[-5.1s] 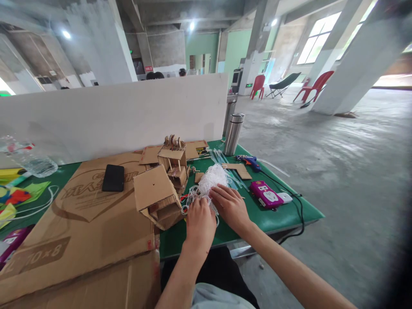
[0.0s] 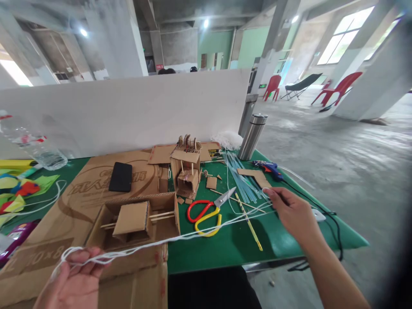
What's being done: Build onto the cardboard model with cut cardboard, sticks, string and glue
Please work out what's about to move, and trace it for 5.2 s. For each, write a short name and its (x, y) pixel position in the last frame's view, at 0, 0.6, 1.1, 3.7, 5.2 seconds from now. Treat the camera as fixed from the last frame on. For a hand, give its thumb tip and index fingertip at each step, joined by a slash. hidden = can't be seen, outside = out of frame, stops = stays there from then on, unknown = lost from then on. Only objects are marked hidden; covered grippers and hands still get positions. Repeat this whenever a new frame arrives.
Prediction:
length of white string: (174, 239) (172, 227) (174, 241) outside (240, 211)
left hand: (67, 257)/(80, 257) (167, 237)/(173, 224) (162, 256)/(177, 242) (129, 262)/(139, 271) (166, 280)/(168, 285)
right hand: (266, 190)/(263, 193) (189, 250)/(184, 218) (179, 262)/(171, 235) (363, 226)/(365, 247) unknown

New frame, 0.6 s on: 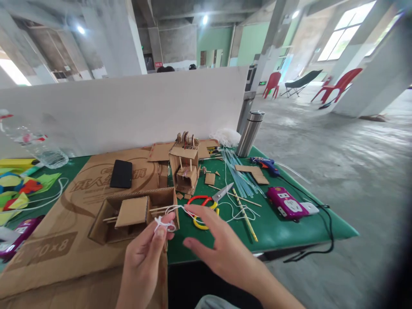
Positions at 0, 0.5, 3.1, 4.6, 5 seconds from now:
length of white string: (170, 219) (172, 231) outside (234, 202) (240, 224)
left hand: (166, 227)/(172, 216) (161, 243)/(175, 232) (131, 247)/(140, 257) (164, 264)/(167, 270) (187, 264)/(185, 273)
right hand: (187, 240)/(182, 210) (177, 250)/(169, 226) (347, 214)/(349, 234) unknown

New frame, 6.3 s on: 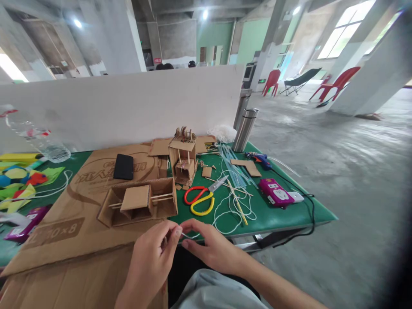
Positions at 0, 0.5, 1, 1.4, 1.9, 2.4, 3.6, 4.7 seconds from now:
left hand: (180, 227)/(179, 240) (177, 236)/(179, 221) (181, 232)/(185, 232) (183, 236)/(186, 237) (184, 236)/(186, 236) (184, 237)/(187, 233) (185, 234)/(190, 237) (188, 235)/(194, 242)
right hand: (182, 243)/(179, 236) (187, 233)/(192, 241) (187, 236)/(190, 234) (191, 229)/(195, 242) (193, 227)/(196, 241) (189, 235)/(193, 241) (191, 231)/(195, 238) (195, 236)/(193, 243)

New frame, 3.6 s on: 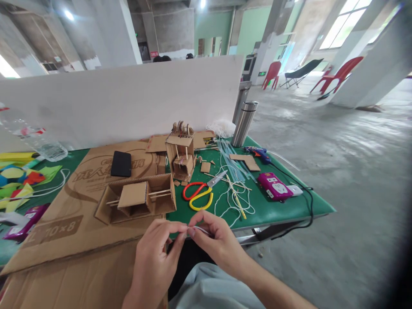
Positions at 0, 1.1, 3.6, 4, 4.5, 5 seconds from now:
long cardboard box frame with sticks: (136, 198) (136, 198) (136, 198) (138, 196) (178, 188) (194, 199)
left hand: (182, 230)/(187, 232) (185, 231)/(191, 238) (99, 218)/(79, 212) (108, 210)/(102, 216) (156, 186)/(163, 188) (172, 200)/(190, 205)
right hand: (187, 227)/(192, 233) (192, 231)/(190, 238) (205, 225)/(201, 232) (210, 221)/(205, 229) (241, 188)/(235, 191) (207, 192)/(200, 197)

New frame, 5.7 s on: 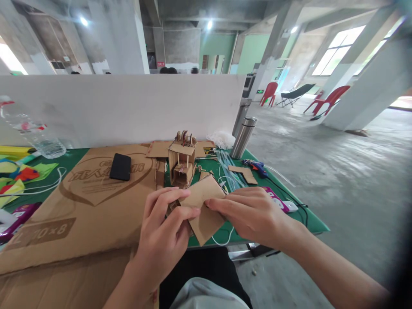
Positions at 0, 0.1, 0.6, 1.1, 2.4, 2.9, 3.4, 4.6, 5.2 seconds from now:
length of white string: (223, 227) (224, 228) (225, 225) (223, 227) (232, 201) (228, 227) (220, 222) (217, 222) (216, 221)
long cardboard box frame with sticks: (200, 210) (200, 210) (199, 206) (192, 204) (191, 218) (189, 228) (181, 224) (169, 203) (168, 203)
left hand: (180, 208)/(197, 214) (180, 208)/(197, 214) (174, 212)/(194, 212) (182, 209)/(189, 205) (189, 217)/(190, 209) (182, 226)/(181, 221) (173, 219)/(173, 215) (158, 194)/(153, 192) (160, 195)/(155, 192)
right hand: (224, 203)/(208, 208) (225, 203)/(209, 209) (219, 204)/(211, 204) (209, 205)/(201, 201) (211, 235)/(199, 222) (240, 236)/(225, 217) (239, 195)/(234, 191) (236, 202)/(234, 206) (242, 198)/(244, 194)

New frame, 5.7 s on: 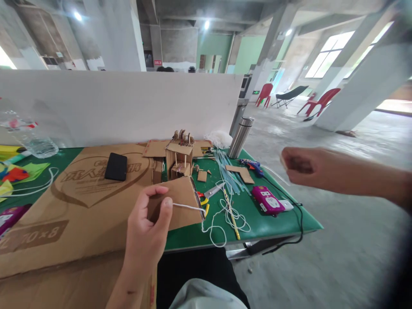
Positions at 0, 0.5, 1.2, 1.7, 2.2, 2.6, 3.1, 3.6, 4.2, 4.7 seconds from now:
length of white string: (217, 222) (214, 232) (215, 233) (217, 231) (213, 239) (207, 239) (205, 240) (205, 238) (207, 236) (208, 235)
long cardboard box frame with sticks: (175, 204) (203, 206) (202, 206) (201, 206) (201, 204) (199, 204) (198, 205) (198, 205) (198, 201) (195, 199)
long wooden stick: hidden (294, 191) (298, 194) (301, 201) (296, 242) (293, 247) (297, 233) (270, 244) (247, 186) (254, 174)
left hand: (169, 197)/(166, 194) (193, 199)/(197, 194) (191, 199)/(195, 194) (190, 197)/(197, 193) (194, 197)/(198, 193) (196, 197)/(199, 193) (194, 195)/(197, 192) (195, 196)/(197, 192) (193, 191)/(197, 187) (182, 194)/(174, 178)
right hand: (281, 176)/(291, 176) (222, 202)/(222, 208) (219, 207)/(220, 211) (218, 210)/(219, 216) (215, 210)/(215, 225) (211, 211)/(208, 225) (208, 210)/(210, 228) (215, 211)/(216, 232) (205, 201)/(204, 214) (209, 195)/(196, 205)

